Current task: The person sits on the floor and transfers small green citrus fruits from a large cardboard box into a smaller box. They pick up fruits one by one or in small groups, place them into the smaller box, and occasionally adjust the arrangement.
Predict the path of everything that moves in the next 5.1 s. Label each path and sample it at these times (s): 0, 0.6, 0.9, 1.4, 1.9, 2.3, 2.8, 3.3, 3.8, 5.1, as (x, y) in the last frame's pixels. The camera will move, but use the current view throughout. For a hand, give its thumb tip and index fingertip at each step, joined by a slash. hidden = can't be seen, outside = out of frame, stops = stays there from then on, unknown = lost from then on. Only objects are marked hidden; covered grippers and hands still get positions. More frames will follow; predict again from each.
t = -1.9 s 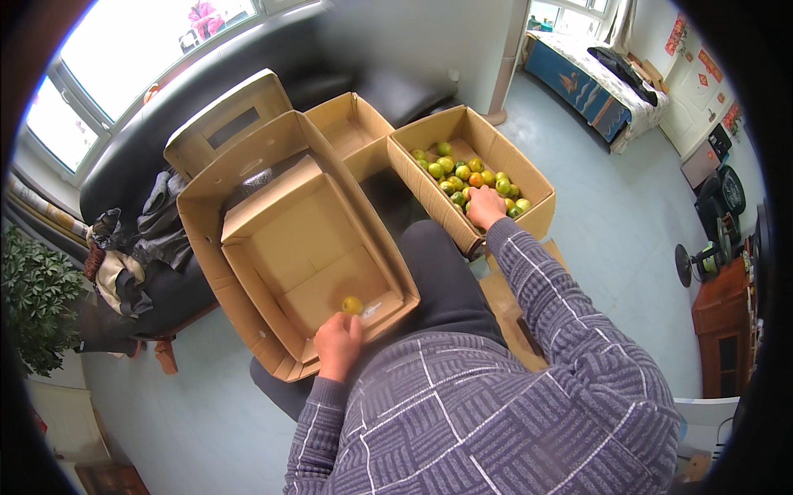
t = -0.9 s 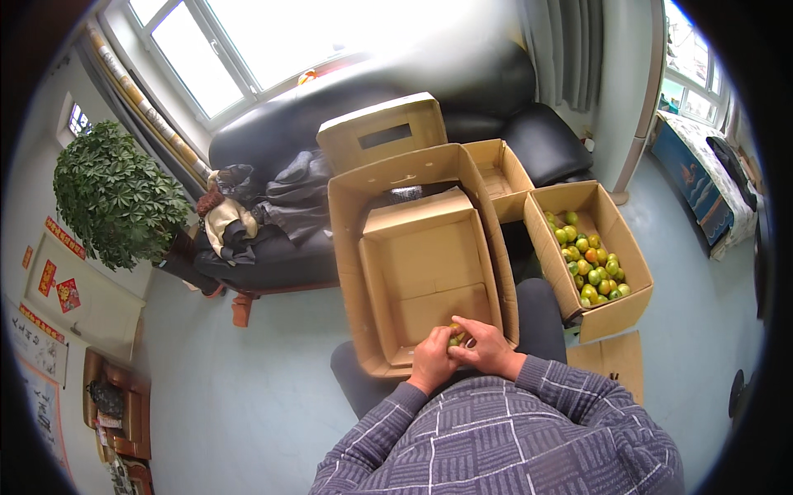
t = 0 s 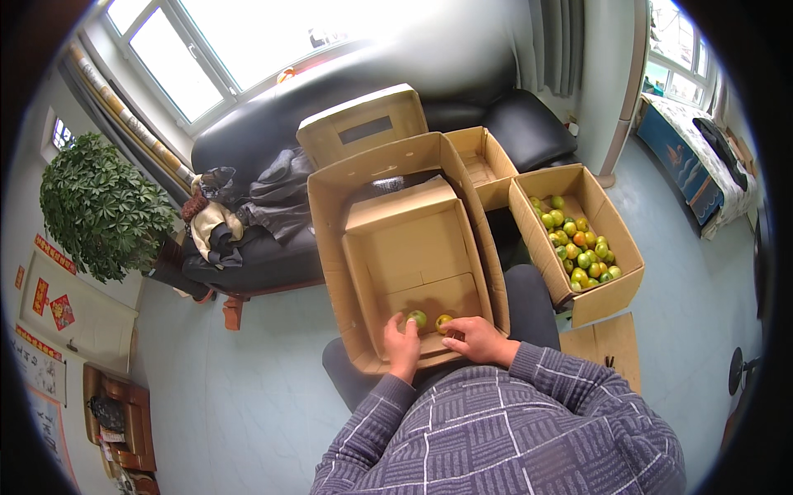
green round fruit: (416, 321) (429, 328) (429, 328) (435, 325) (431, 326) (430, 325) (430, 325) (424, 326) (415, 328) (415, 328)
small yellow-green round fruit: hidden hidden hidden hidden hidden hidden (560, 249) (525, 252) (447, 331) (428, 329)
left hand: (407, 317)/(400, 313) (425, 321)/(424, 324) (426, 322)/(425, 324) (422, 322)/(423, 326) (419, 320)/(420, 323) (419, 320)/(419, 323) (420, 322)/(421, 324) (434, 325)/(430, 324) (454, 341)/(451, 323) (442, 333)/(435, 338)
right hand: (444, 342)/(443, 329) (444, 344)/(444, 329) (444, 344)/(444, 329) (443, 345)/(440, 332) (498, 283)/(495, 278) (560, 246)/(558, 236) (557, 253)/(561, 241) (522, 268)/(527, 250) (446, 349)/(439, 325) (502, 275)/(507, 285)

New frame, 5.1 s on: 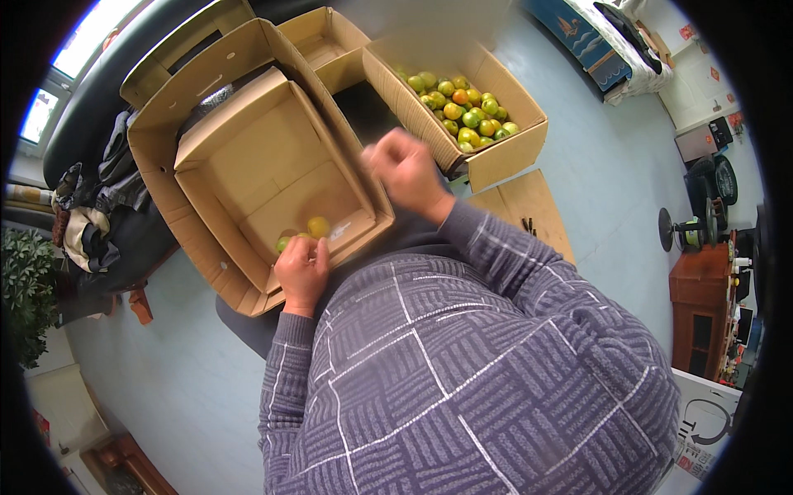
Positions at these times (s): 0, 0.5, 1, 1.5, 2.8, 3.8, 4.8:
green-orange round fruit: hidden hidden (428, 93) (322, 218) (343, 201) (336, 217) (336, 217)
left hand: (321, 240)/(315, 248) (325, 241)/(317, 250) (328, 241)/(319, 251) (334, 242)/(307, 220) (306, 232)/(302, 230) (317, 238)/(307, 235) (329, 243)/(295, 217)
right hand: (367, 154)/(378, 163) (431, 101)/(421, 91) (425, 98)/(426, 86) (327, 220)/(313, 206) (344, 207)/(344, 203) (454, 121)/(464, 117) (313, 242)/(307, 205)

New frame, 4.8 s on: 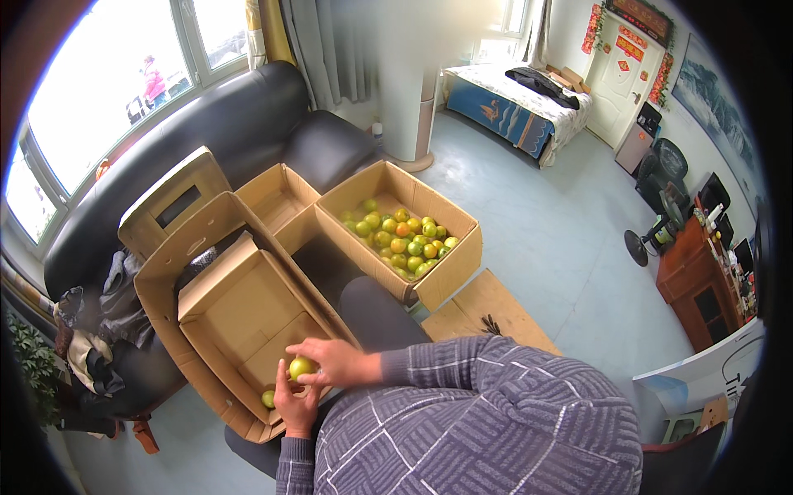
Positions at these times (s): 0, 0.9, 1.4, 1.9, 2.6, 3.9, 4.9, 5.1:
yellow-green round fruit: (301, 368) (285, 362) (285, 366) (285, 366) (285, 366) (285, 366) (298, 372) (300, 374)
yellow round fruit: hidden hidden hidden hidden (313, 345) (274, 374) (284, 383) (278, 382)
left hand: (317, 379)/(284, 360) (282, 375)/(279, 373) (295, 375)/(295, 377) (299, 376)/(297, 376) (297, 372)/(298, 370) (288, 373)/(270, 368) (294, 379)/(282, 367) (299, 377)/(286, 365)
right hand: (302, 379)/(292, 350) (315, 387)/(306, 376) (325, 312)/(321, 305) (393, 242)/(391, 234) (319, 354)/(310, 332) (320, 372)/(312, 361) (321, 350)/(311, 348) (321, 350)/(311, 349)

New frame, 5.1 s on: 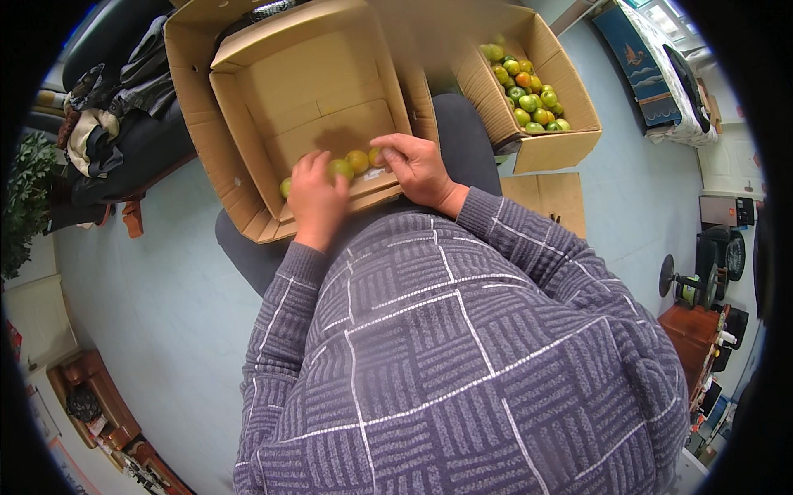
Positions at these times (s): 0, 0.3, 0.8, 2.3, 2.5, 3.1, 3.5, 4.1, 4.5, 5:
yellow round fruit: (310, 170) (299, 164) (283, 156) (291, 162) stops
pale green round fruit: hidden hidden hidden hidden hidden (399, 141) (336, 165) (370, 156) (393, 150) (393, 150)
left hand: (338, 173)/(328, 154) (352, 178)/(342, 155) (290, 165)/(279, 150) (348, 170)/(339, 162) (359, 174)/(347, 170) (347, 168)/(341, 166) (343, 164)/(342, 154) (321, 142)/(322, 147) (370, 142)/(365, 135) (373, 158)/(384, 141)
right hand: (385, 151)/(372, 144) (386, 149)/(373, 143) (388, 146)/(375, 140) (526, 115)/(541, 114) (522, 136)/(536, 124) (395, 158)/(400, 125) (382, 163)/(379, 140) (428, 126)/(421, 115) stops

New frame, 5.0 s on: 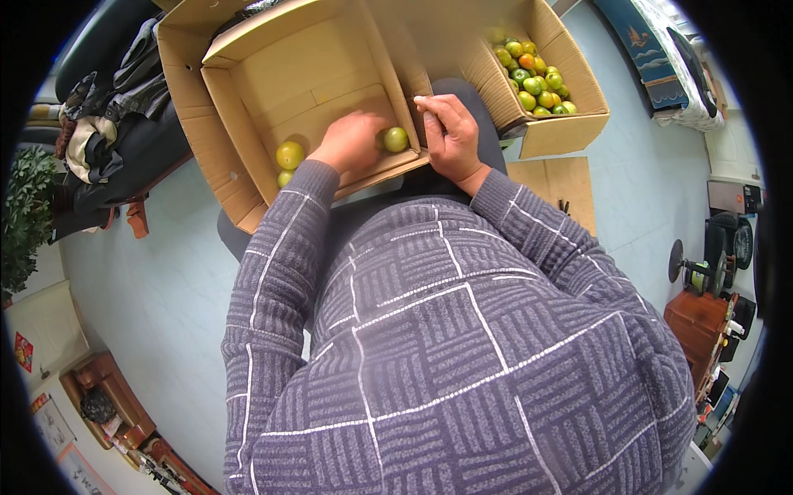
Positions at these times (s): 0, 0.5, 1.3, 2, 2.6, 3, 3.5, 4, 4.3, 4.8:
light green round fruit: hidden hidden hidden hidden hidden hidden hidden hidden (531, 70) (358, 157)
left hand: (374, 147)/(385, 128) (367, 137)/(372, 120) (345, 150)/(342, 130) (322, 131)/(317, 128) (307, 162)/(293, 143) (300, 165)/(282, 150) (376, 186)/(369, 172) (368, 187)/(374, 179) (372, 190)/(378, 178) (355, 161)/(352, 137)
right hand: (429, 110)/(418, 100) (428, 112)/(417, 101) (428, 112)/(417, 101) (427, 113)/(418, 102) (423, 115)/(413, 105) (448, 96)/(443, 85) (522, 90)/(523, 81) (528, 82)/(526, 83) (522, 73)/(532, 70) (351, 176)/(349, 145)

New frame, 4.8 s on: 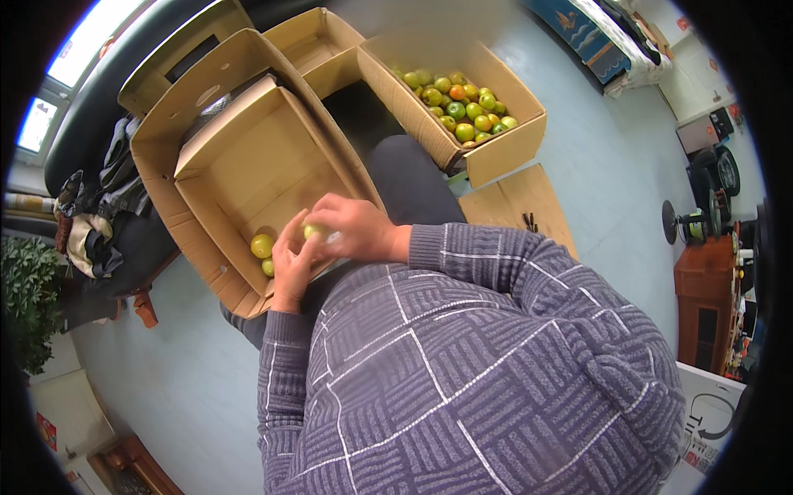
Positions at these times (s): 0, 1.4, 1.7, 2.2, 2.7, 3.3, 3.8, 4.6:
light green round fruit: (315, 231) (290, 236) stops
green round fruit: hidden hidden hidden hidden hidden (413, 95) (335, 216) (287, 207)
left hand: (318, 233)/(312, 212) (308, 234)/(296, 226) (333, 241)/(328, 237) (338, 240)/(334, 241) (342, 237)/(337, 238) (343, 235)/(337, 237) (326, 225)/(320, 215) (263, 227)/(266, 221)
right hand: (315, 248)/(308, 221) (335, 262)/(331, 245) (381, 136)/(377, 133) (419, 87)/(412, 72) (425, 90)/(421, 73) (386, 106)/(391, 77) (343, 227)/(323, 198) (341, 242)/(329, 230)

